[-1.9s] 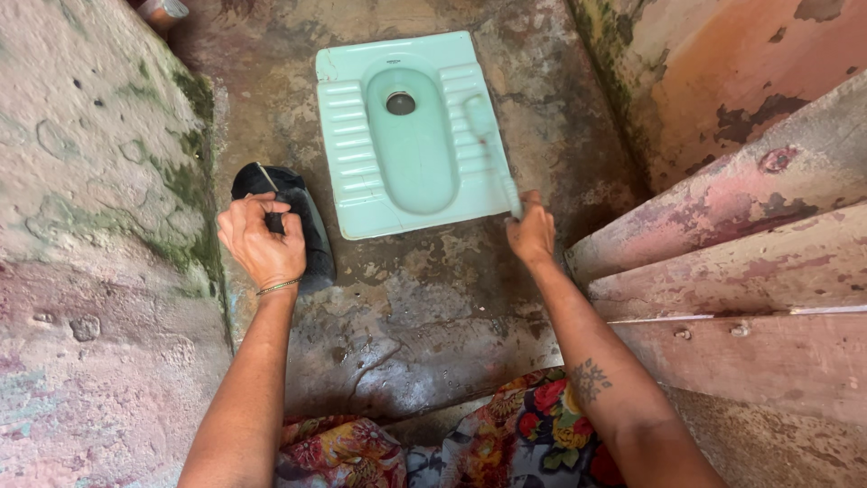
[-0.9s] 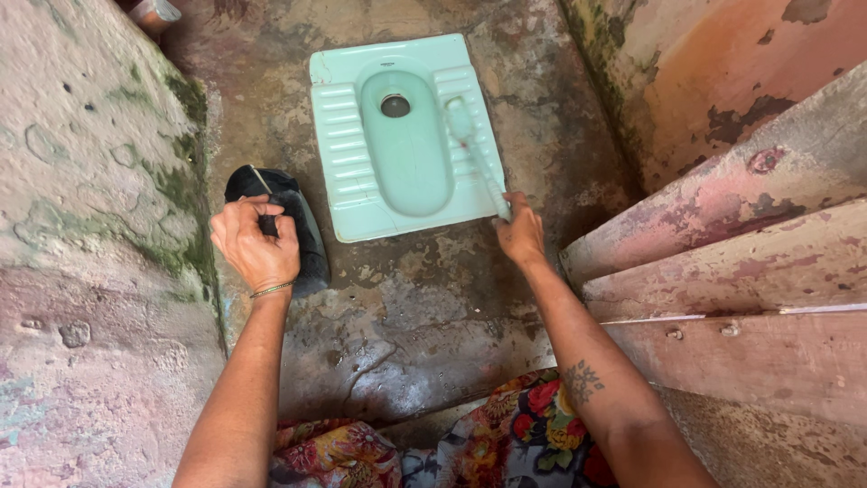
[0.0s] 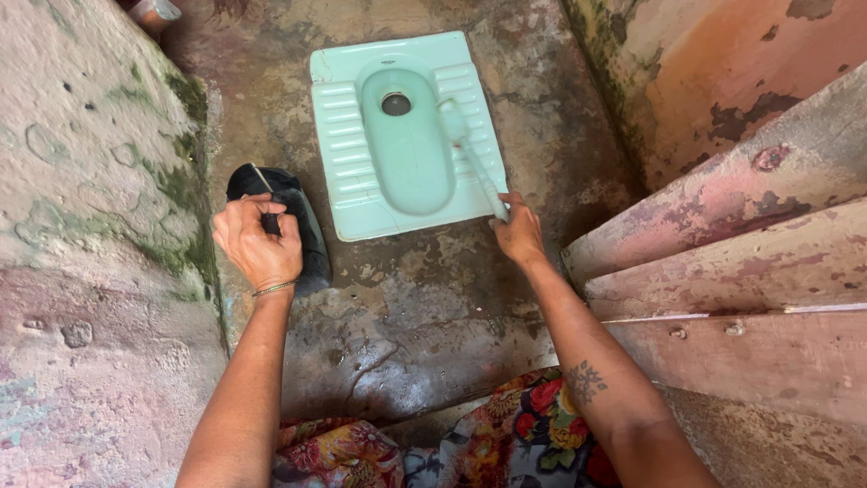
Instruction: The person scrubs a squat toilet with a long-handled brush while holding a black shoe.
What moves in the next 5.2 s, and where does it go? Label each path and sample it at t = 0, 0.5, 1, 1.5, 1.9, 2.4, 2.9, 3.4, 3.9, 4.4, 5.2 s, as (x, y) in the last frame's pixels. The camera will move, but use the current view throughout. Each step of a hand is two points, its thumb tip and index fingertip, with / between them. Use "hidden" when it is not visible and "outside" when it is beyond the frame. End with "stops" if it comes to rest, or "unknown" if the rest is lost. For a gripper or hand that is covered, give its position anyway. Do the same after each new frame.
mint green long-handled toilet brush: (473, 160) (477, 159) (484, 159) (487, 157) (501, 151) (493, 154) (419, 191) (355, 231) (332, 177) (276, 133) (341, 192)
black shoe-shaped plastic jug: (282, 229) (281, 229) (281, 229) (281, 228) (282, 227) (276, 222) (263, 226) (254, 242) (254, 242) (264, 242) (438, 235)
left hand: (282, 218)/(279, 211) (282, 218)/(278, 212) (281, 218)/(279, 212) (280, 217)/(278, 211) (279, 215)/(277, 209) (285, 215)/(278, 207) (282, 214)/(272, 205) (397, 267)/(392, 266) (359, 253)/(366, 249) (292, 209)/(315, 230) (324, 229)/(337, 235)
right hand: (495, 221)/(504, 195) (496, 219)/(505, 194) (500, 222)/(508, 196) (501, 220)/(511, 192) (510, 217)/(523, 189) (515, 215)/(528, 191) (466, 238)/(461, 217) (398, 277)/(386, 258) (387, 293)/(376, 268) (335, 225)/(333, 234) (418, 131)/(450, 143)

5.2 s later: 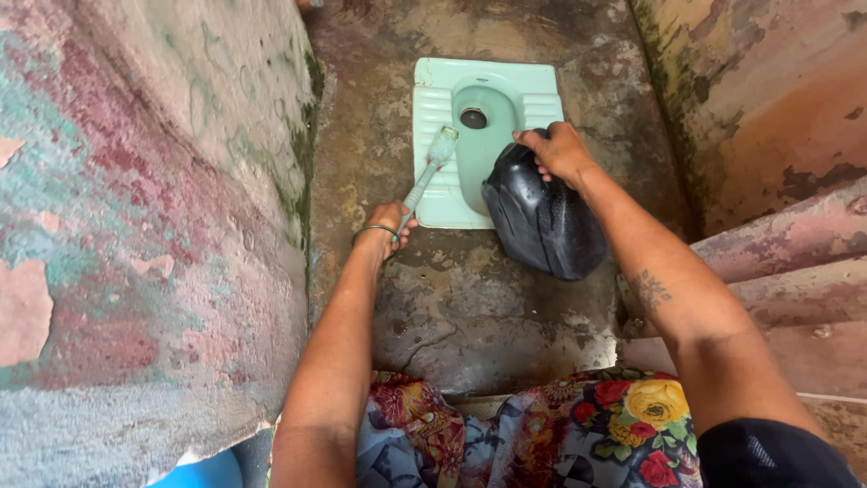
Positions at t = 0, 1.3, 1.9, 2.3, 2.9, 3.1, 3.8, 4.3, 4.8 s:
mint green long-handled toilet brush: (424, 179) (428, 177) (430, 185) (402, 175) (435, 179) (432, 178) (421, 169) (428, 171) (439, 180)
black shoe-shaped plastic jug: (542, 210) (582, 194) (582, 191) (583, 191) (584, 190) (584, 190) (591, 190) stops
left hand: (403, 208)/(411, 216) (406, 211)/(405, 205) (399, 215)/(401, 208) (388, 211)/(386, 206) (403, 217)/(403, 209) (404, 214)/(403, 206) (409, 218)/(395, 206) (410, 218)/(398, 205) (412, 220)/(403, 208)
right hand: (517, 135)/(537, 151) (596, 183)/(615, 189) stops

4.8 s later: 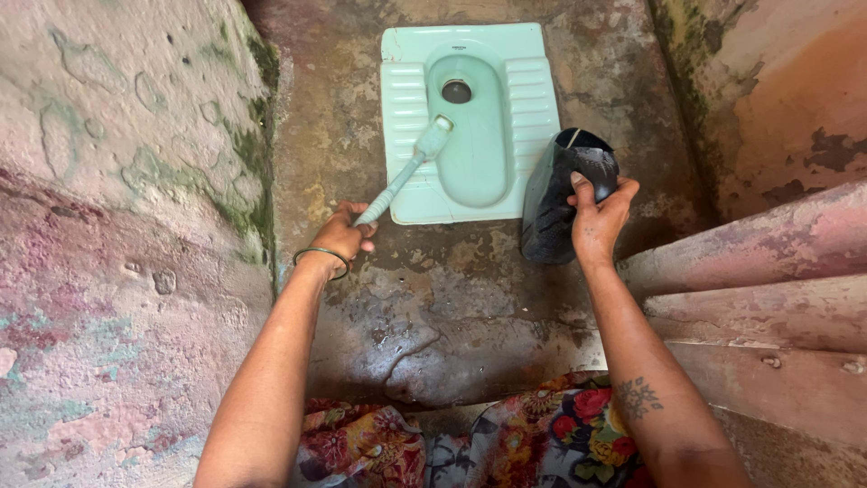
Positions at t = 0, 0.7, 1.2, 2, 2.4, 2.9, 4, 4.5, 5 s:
mint green long-handled toilet brush: (404, 175) (399, 170) (396, 175) (382, 166) (389, 171) (372, 164) (384, 170) (405, 205) (410, 197)
left hand: (373, 225)/(365, 210) (369, 222)/(361, 207) (364, 224)/(358, 211) (354, 221)/(345, 204) (354, 224)/(349, 208) (348, 218)/(339, 204) (347, 221)/(344, 206) (349, 237)/(354, 221) (358, 234)/(362, 219)

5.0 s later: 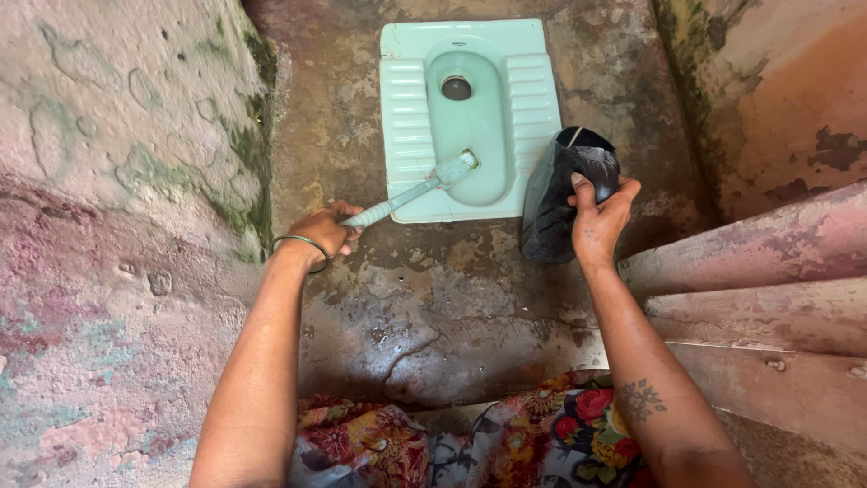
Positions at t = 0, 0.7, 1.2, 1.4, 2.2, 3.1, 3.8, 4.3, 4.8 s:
mint green long-handled toilet brush: (409, 194) (400, 209) (342, 157) (369, 178) (371, 156) (395, 169) (391, 163) (397, 168) (382, 162)
left hand: (356, 232)/(360, 217) (341, 233)/(348, 231) (320, 210)/(304, 199) (330, 217)/(322, 212) (340, 206)/(329, 199) (350, 209)/(346, 203) (352, 209)/(343, 200) (356, 211)/(347, 204) (348, 209)/(337, 199)

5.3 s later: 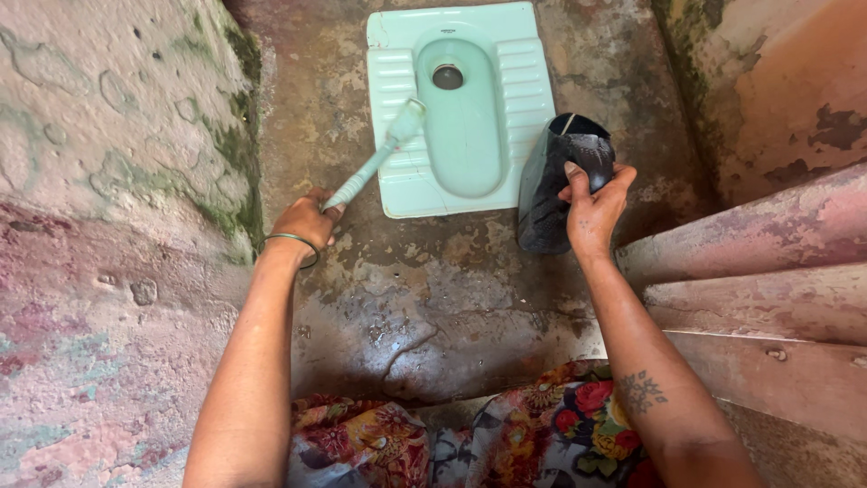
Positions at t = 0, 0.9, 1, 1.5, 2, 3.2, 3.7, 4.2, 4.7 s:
mint green long-handled toilet brush: (375, 160) (379, 163) (364, 153) (378, 162) (384, 172) (407, 220) (424, 213) (412, 215) (428, 211)
left hand: (340, 207)/(331, 199) (339, 210)/(330, 200) (333, 206)/(321, 194) (338, 210)/(328, 202) (346, 218)/(339, 213) (423, 272)/(421, 262) (439, 278)/(446, 266) (432, 268)/(414, 248) (423, 260)/(396, 233)
right hand: (572, 163)/(598, 168) (572, 163)/(598, 170) (570, 164)/(597, 170) (571, 163)/(597, 169) (569, 165)/(596, 170) (515, 205)/(544, 164) (444, 268)/(436, 278) (447, 277)/(446, 253) (448, 258)/(451, 239)

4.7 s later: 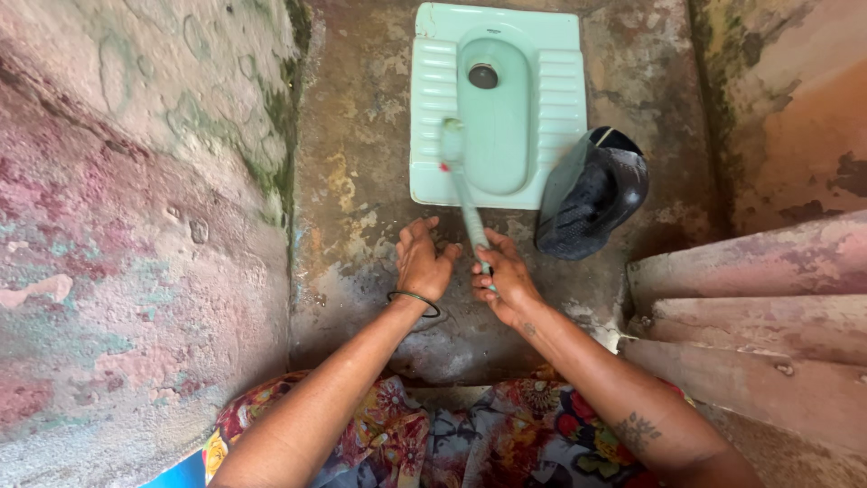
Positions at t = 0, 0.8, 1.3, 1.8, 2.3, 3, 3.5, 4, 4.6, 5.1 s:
mint green long-handled toilet brush: (466, 203) (462, 206) (449, 206) (440, 207) (448, 186) (477, 174) (471, 165) (485, 167) (466, 158) (470, 159)
left hand: (457, 249)/(431, 220) (445, 245)/(420, 213) (443, 247)/(423, 218) (438, 243)/(418, 215) (433, 240)/(412, 212) stops
right hand: (481, 251)/(483, 234) (474, 262)/(477, 246) (469, 266)/(470, 249) (468, 266)/(467, 247) (474, 242)/(473, 224) (486, 228)/(489, 213) (483, 222)/(486, 210) (490, 225)/(496, 213) (476, 228)/(484, 209) (481, 226)/(485, 208)

